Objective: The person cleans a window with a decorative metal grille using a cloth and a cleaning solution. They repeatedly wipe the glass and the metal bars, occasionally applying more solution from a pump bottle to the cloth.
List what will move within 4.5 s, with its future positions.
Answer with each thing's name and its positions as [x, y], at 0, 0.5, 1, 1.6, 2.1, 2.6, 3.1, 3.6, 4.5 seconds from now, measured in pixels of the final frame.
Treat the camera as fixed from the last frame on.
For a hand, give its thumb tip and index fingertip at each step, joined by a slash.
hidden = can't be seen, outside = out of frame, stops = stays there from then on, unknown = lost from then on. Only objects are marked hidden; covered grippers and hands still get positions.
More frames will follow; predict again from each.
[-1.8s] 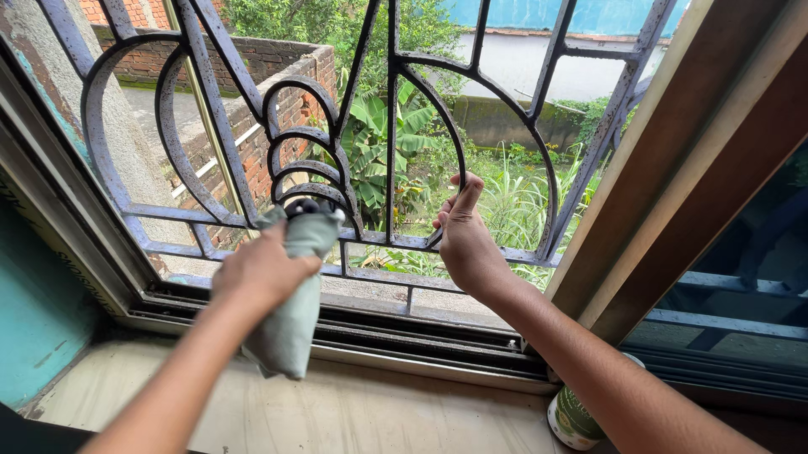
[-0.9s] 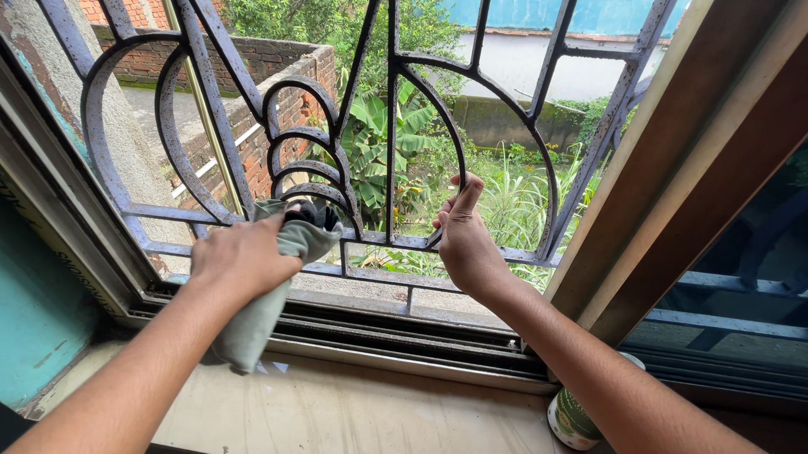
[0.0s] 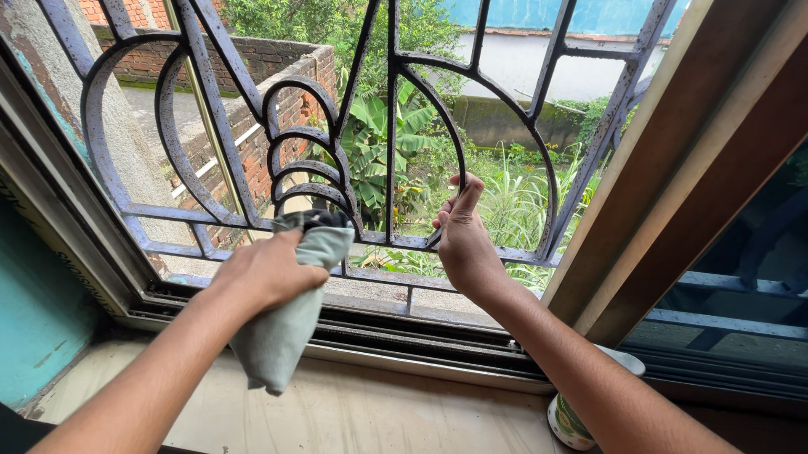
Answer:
grey-green and black cloth: [290, 300] [271, 288] [258, 281] [288, 293] [304, 309] [290, 316] [285, 310] [277, 303] [288, 304]
left hand: [319, 273]/[300, 245] [291, 278]/[292, 210] [274, 281]/[283, 209] [307, 289]/[312, 221] [326, 287]/[313, 219] [306, 295]/[295, 226] [303, 289]/[279, 220] [297, 289]/[277, 218] [309, 293]/[304, 220]

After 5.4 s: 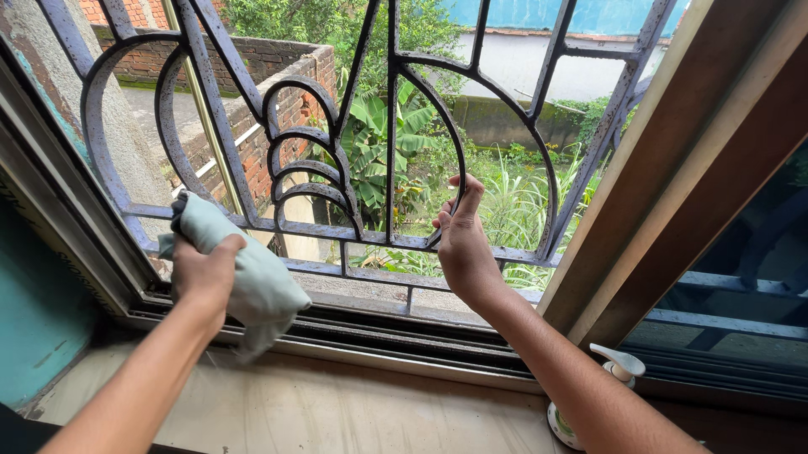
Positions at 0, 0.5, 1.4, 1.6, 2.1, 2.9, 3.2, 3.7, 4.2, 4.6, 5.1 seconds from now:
grey-green and black cloth: [237, 271] [187, 281] [231, 268] [292, 251] [283, 206] [348, 224] [399, 218] [327, 200] [354, 311] [393, 262] [437, 207]
left hand: [242, 245]/[199, 236] [186, 248]/[132, 242] [231, 238]/[193, 242] [303, 232]/[259, 222] [306, 219]/[257, 157] [356, 256]/[357, 178] [397, 256]/[402, 187] [348, 211]/[293, 141] [373, 275]/[315, 246] [370, 240]/[339, 203] [324, 236]/[291, 174]
right hand: [443, 213]/[452, 181] [445, 214]/[454, 180] [446, 213]/[454, 181] [446, 213]/[454, 181] [445, 213]/[455, 182] [436, 255]/[467, 206] [451, 270]/[466, 212] [463, 279]/[471, 217] [421, 286]/[451, 222] [385, 301]/[415, 208] [425, 238]/[445, 175]

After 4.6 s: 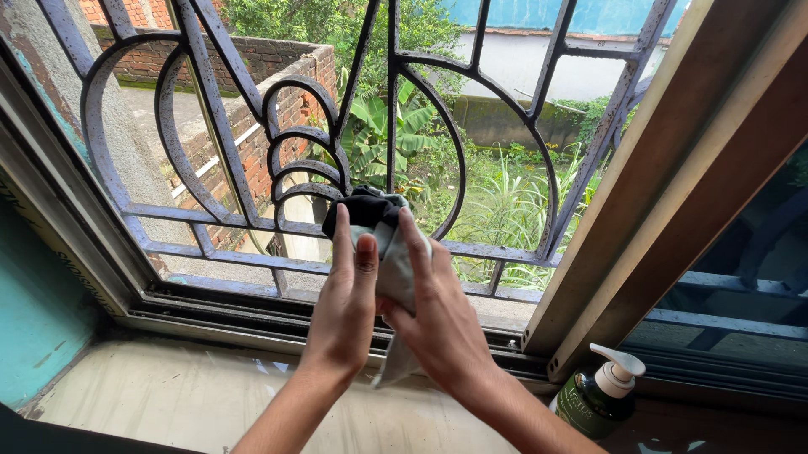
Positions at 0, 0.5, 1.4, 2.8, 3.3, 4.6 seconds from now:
grey-green and black cloth: [389, 265] [433, 209] [417, 349] [292, 340] [283, 290] [291, 310]
green pump bottle: [593, 401] hidden hidden [388, 363] [369, 301] [378, 318]
left hand: [366, 243]/[335, 205] [320, 238]/[286, 176] [428, 361]/[429, 343] [296, 343]/[301, 336] [295, 282]/[280, 273] [249, 272]/[318, 271]
right hand: [382, 303]/[411, 210] [421, 240]/[441, 177] [509, 346]/[509, 313] [359, 369]/[383, 296] [342, 318]/[379, 210] [345, 309]/[323, 217]

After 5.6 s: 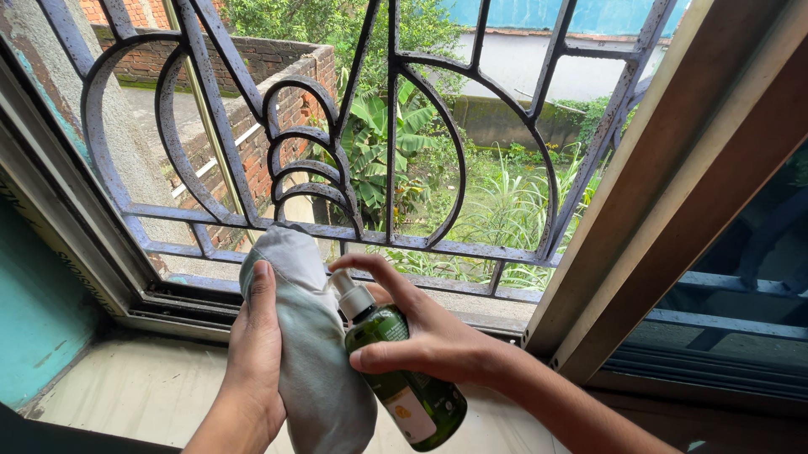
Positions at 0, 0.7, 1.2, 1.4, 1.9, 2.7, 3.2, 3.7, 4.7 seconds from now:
grey-green and black cloth: [308, 340] [316, 351] [266, 349] [276, 358] [265, 350] [303, 340] [316, 329] [322, 311] [314, 310]
green pump bottle: [399, 368] [384, 338] [392, 399] [370, 365] [376, 373] [384, 330] [457, 354] [473, 380] [478, 404]
left hand: [256, 255]/[297, 268] [308, 296]/[317, 297] [225, 301]/[242, 311] [246, 310]/[276, 318] [221, 295]/[249, 308] [297, 278]/[305, 284] [311, 275]/[311, 278] [318, 258]/[312, 261] [306, 252]/[302, 254]
right hand: [359, 366]/[336, 267] [334, 326]/[327, 236] [345, 398]/[328, 314] [321, 348]/[315, 266] [315, 372]/[286, 295] [343, 307]/[346, 241] [434, 358]/[447, 286] [465, 381]/[447, 320] [492, 433]/[434, 394]

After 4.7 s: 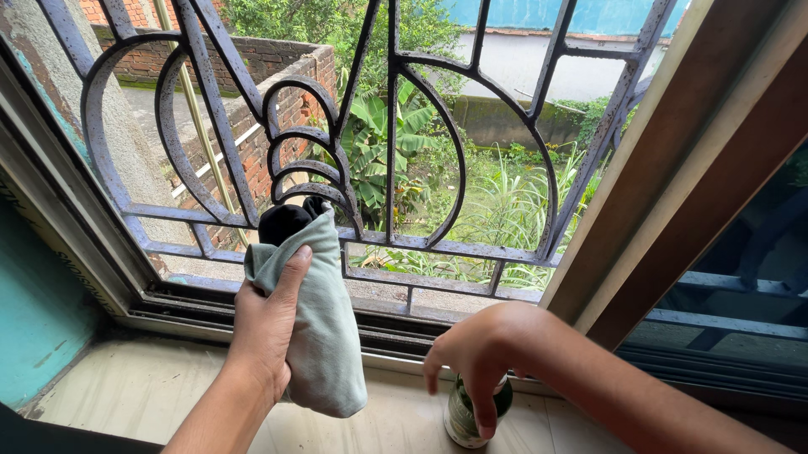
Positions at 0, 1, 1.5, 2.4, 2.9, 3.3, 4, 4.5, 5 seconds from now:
grey-green and black cloth: [313, 309] [323, 303] [375, 291] [396, 188] [428, 138] [460, 202] [453, 202] [428, 239] [364, 194]
green pump bottle: [477, 404] [526, 401] stops
left hand: [305, 251]/[300, 253] [312, 245]/[306, 253] [339, 213]/[368, 215] [307, 186]/[335, 90] [332, 205]/[331, 96] [316, 209]/[331, 98] [311, 211]/[331, 99] [313, 204]/[331, 98] [307, 248]/[311, 163]
right hand: [491, 432]/[433, 393] [478, 378]/[445, 341] [348, 324]/[369, 210] [399, 225]/[395, 160] [430, 173]/[429, 96] [463, 186]/[468, 159] [451, 191]/[465, 139] [431, 251]/[431, 195] [379, 218]/[369, 169]

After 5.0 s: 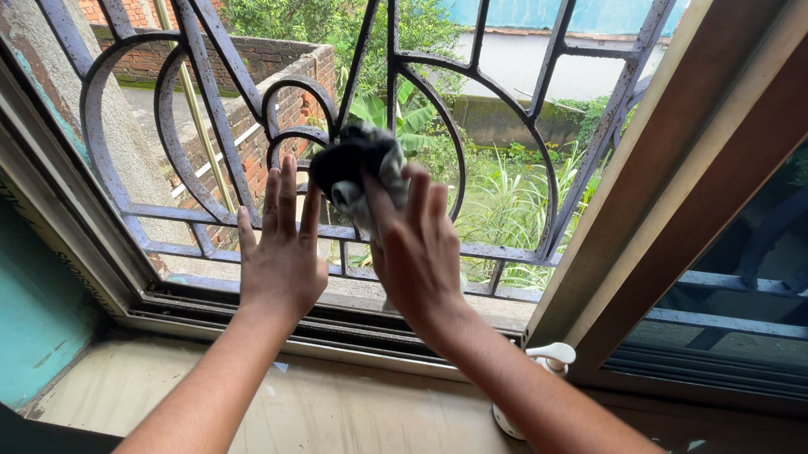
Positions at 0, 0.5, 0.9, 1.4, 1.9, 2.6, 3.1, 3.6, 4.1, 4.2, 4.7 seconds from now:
grey-green and black cloth: [366, 195] [355, 220] [357, 245] [321, 183] [343, 285] [333, 308] [310, 296] [303, 285] [295, 329] [279, 323] [202, 202]
left hand: [309, 249]/[313, 165] [298, 269]/[312, 175] [295, 273]/[309, 174] [294, 273]/[302, 185] [267, 336]/[284, 246] [268, 288]/[242, 253] [241, 221]/[265, 234] [252, 228]/[331, 244] [249, 290]/[308, 289] [236, 276]/[282, 279] [208, 160]/[138, 165]
right hand: [382, 219]/[371, 171] [352, 207]/[355, 153] [356, 251]/[371, 196] [330, 196]/[335, 123] [346, 279]/[334, 235] [335, 303]/[326, 268] [309, 291]/[304, 255] [316, 248]/[298, 261] [331, 272]/[346, 235] [366, 248]/[371, 216] [427, 167]/[470, 106]

